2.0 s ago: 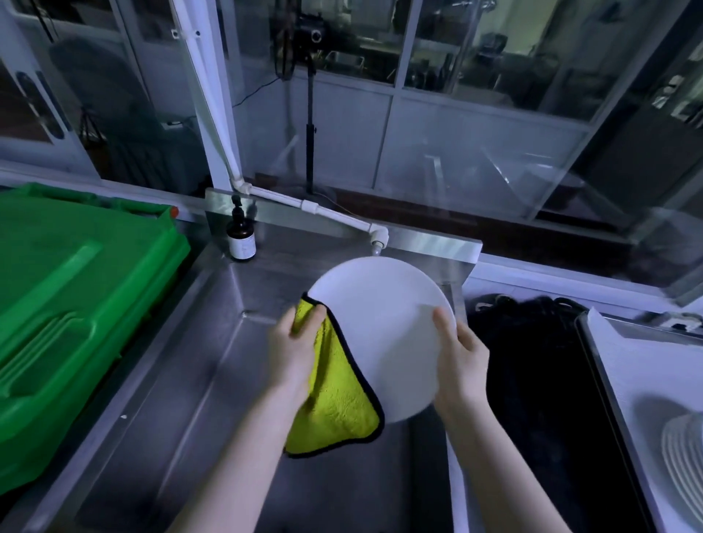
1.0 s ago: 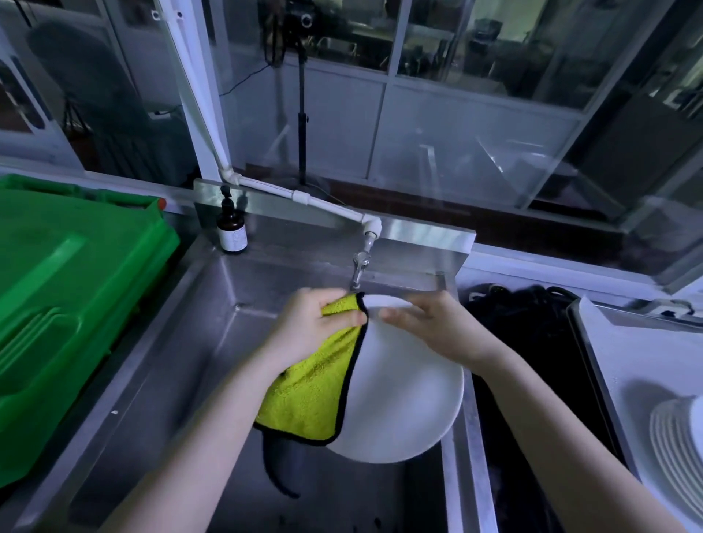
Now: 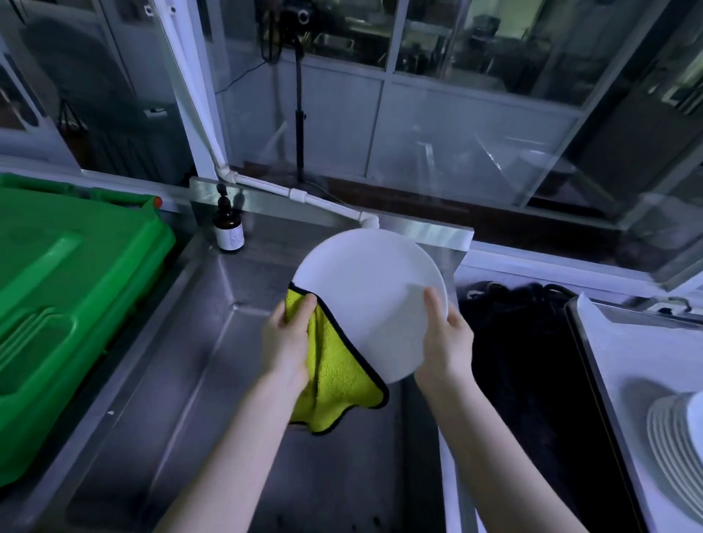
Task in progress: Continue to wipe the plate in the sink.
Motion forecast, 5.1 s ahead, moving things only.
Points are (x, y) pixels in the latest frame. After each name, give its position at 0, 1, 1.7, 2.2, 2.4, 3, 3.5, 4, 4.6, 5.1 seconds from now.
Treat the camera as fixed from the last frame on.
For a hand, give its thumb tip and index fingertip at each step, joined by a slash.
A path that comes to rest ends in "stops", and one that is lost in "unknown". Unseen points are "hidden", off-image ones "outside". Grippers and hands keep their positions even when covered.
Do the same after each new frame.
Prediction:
yellow cloth with dark backing: (330, 368) (331, 350) (330, 356) (339, 359) (324, 370) (337, 298) (339, 310) (345, 310) (335, 369) (345, 304)
white round plate: (369, 308) (360, 301) (374, 322) (378, 340) (374, 326) (381, 291) (383, 296) (389, 300) (396, 303) (389, 297)
left hand: (318, 290)/(317, 292) (327, 243)/(310, 218) (379, 305)/(399, 263) (381, 310)/(402, 272) (350, 280)/(353, 243) (391, 319)/(397, 278) (414, 308)/(412, 266) (408, 322)/(417, 272) (361, 272)/(359, 229) (422, 317)/(434, 272)
right hand: (427, 288)/(413, 302) (356, 339)/(364, 360) (389, 319)/(371, 312) (387, 329)/(372, 324) (399, 326)/(388, 319) (413, 297)/(392, 285) (416, 304)/(397, 290) (429, 300)/(406, 289) (437, 303)/(416, 295) (426, 305)/(405, 289)

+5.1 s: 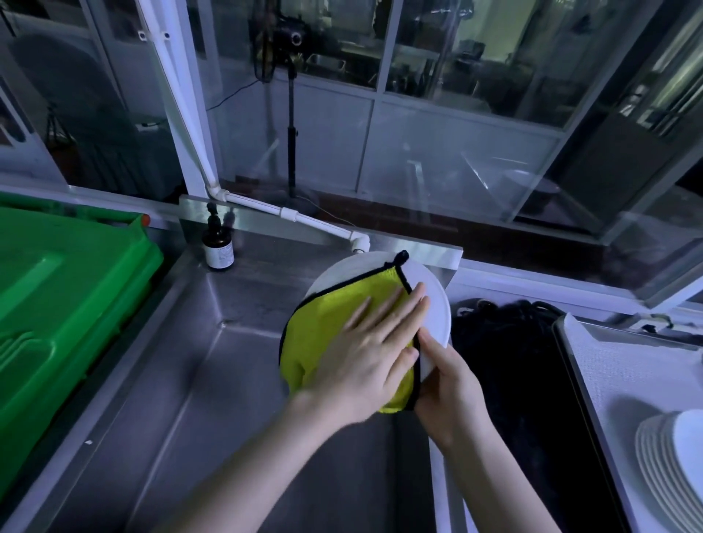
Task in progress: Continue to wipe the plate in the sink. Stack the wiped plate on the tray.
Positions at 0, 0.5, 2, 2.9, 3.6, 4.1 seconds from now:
yellow cloth with dark backing: (335, 330) (330, 395) (541, 456) (663, 507) (649, 507) (620, 431)
white round plate: (379, 322) (405, 359) (702, 404) outside outside outside
left hand: (413, 343)/(423, 298) (360, 304)/(361, 278) (560, 378)/(551, 332) (702, 465)/outside (689, 460)/(681, 422) (605, 406)/(616, 346)
right hand: (416, 332)/(395, 314) (450, 358)/(429, 348) outside outside outside (613, 484)/(596, 426)

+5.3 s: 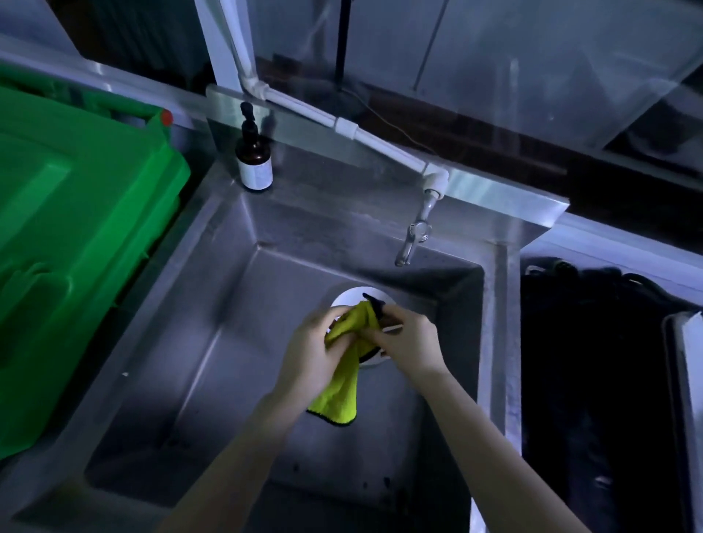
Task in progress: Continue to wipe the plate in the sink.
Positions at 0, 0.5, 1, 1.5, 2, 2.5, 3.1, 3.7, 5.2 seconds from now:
yellow cloth with dark backing: (346, 357) (343, 342) (348, 336) (344, 341) (344, 338) (305, 331) (341, 431) (403, 488) (391, 331)
white round plate: (366, 313) (366, 313) (366, 313) (366, 325) (369, 325) (386, 345) (435, 366) (503, 390) (456, 323)
left hand: (351, 338)/(355, 315) (347, 317)/(335, 317) (355, 322)/(346, 317) (347, 324)/(343, 319) (343, 326)/(342, 324) (291, 317)/(296, 306) (356, 354)/(379, 350) (433, 472)/(425, 418) (447, 318)/(457, 258)
right hand: (364, 333)/(369, 316) (399, 331)/(403, 316) (388, 344)/(401, 335) (385, 330)/(394, 334) (396, 336)/(395, 327) (420, 369)/(419, 346) (485, 403)/(495, 382) (567, 462)/(579, 434) (483, 377)/(476, 378)

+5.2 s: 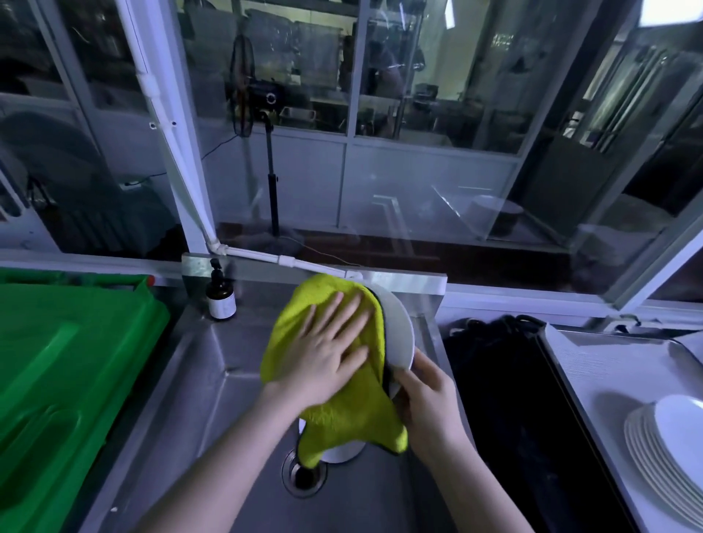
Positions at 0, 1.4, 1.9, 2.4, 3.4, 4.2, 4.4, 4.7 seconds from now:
yellow cloth with dark backing: (335, 368) (328, 425) (338, 404) (337, 416) (311, 420) (314, 419) (314, 430) (319, 432)
white round plate: (368, 346) (392, 353) (389, 376) (386, 390) (379, 386) (374, 378) (392, 424) (390, 395)
left hand: (363, 346)/(363, 313) (356, 383)/(371, 332) (377, 345)/(382, 296) (352, 345)/(342, 311) (347, 334)/(328, 309) (327, 330)/(318, 304) (371, 357)/(381, 318) (344, 339)/(344, 306)
right hand: (391, 373)/(384, 370) (430, 377)/(422, 350) (418, 393)/(402, 364) (419, 338)/(442, 364) (423, 325)/(419, 348) (423, 335)/(423, 318) (403, 345)/(396, 333) (445, 337)/(434, 333)

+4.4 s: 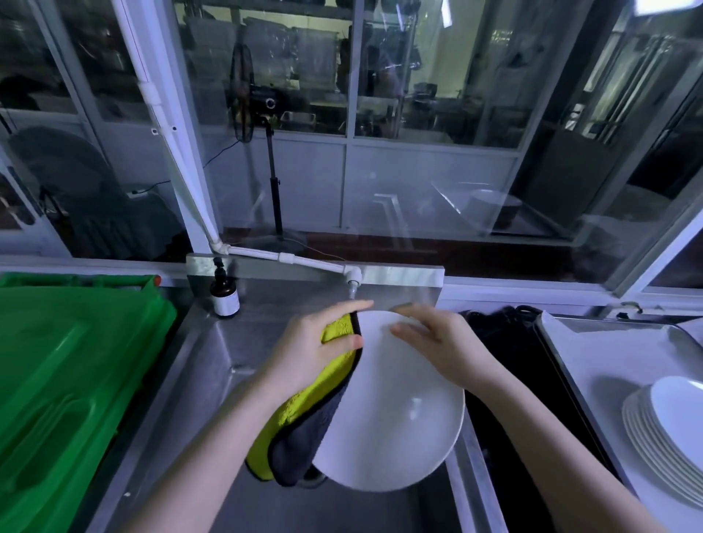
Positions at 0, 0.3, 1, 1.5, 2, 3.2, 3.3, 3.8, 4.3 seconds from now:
yellow cloth with dark backing: (308, 407) (313, 409) (313, 432) (309, 406) (313, 419) (318, 407) (313, 403) (309, 415) (317, 403)
white round plate: (382, 400) (380, 373) (382, 422) (367, 364) (380, 378) (368, 353) (382, 380) (363, 362) (377, 355)
left hand: (361, 339)/(370, 301) (335, 323)/(334, 291) (363, 353)/(365, 322) (315, 321)/(307, 291) (335, 329)/(328, 325) (314, 310)/(310, 329) (352, 319)/(335, 331) (314, 313)/(310, 319) (328, 313)/(327, 308)
right hand: (392, 326)/(385, 316) (431, 317)/(421, 314) (385, 343)/(375, 337) (412, 330)/(418, 317) (427, 318)/(431, 341) (414, 317)/(415, 323) (392, 322)/(403, 329) (405, 325)/(402, 332) (426, 327)/(418, 346)

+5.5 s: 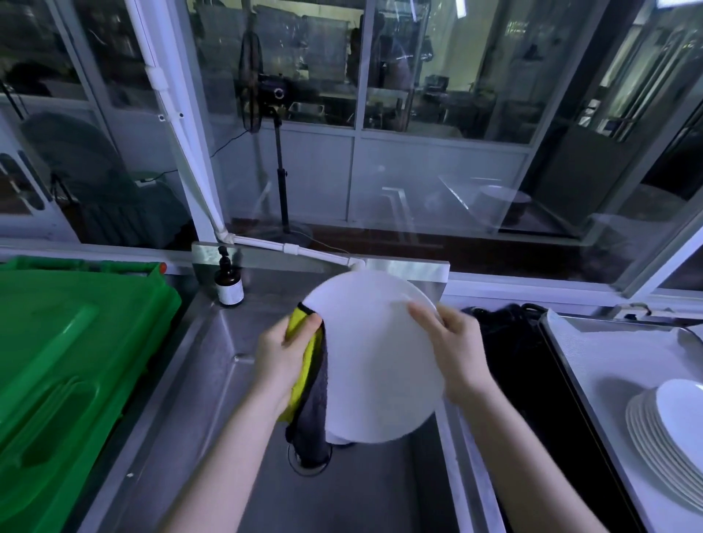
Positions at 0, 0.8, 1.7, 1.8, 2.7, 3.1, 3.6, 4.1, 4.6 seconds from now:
yellow cloth with dark backing: (308, 385) (305, 402) (285, 406) (284, 391) (316, 341) (316, 353) (324, 358) (314, 375) (323, 362)
white round plate: (368, 356) (357, 348) (341, 339) (348, 341) (365, 343) (364, 350) (366, 365) (368, 321) (373, 296)
left hand: (320, 313)/(320, 325) (303, 315)/(305, 329) (288, 308)/(289, 329) (295, 307)/(298, 323) (357, 322)/(357, 277) (372, 333)/(391, 291) (373, 344)/(393, 304) (326, 325)/(319, 287) (341, 336)/(334, 295)
right hand: (407, 302)/(421, 330) (398, 315)/(397, 329) (386, 409)/(374, 356) (387, 407)/(357, 375) (365, 350)/(354, 344) (381, 351)/(365, 339) (376, 359)/(363, 352) (409, 321)/(396, 312) (410, 304)/(392, 290)

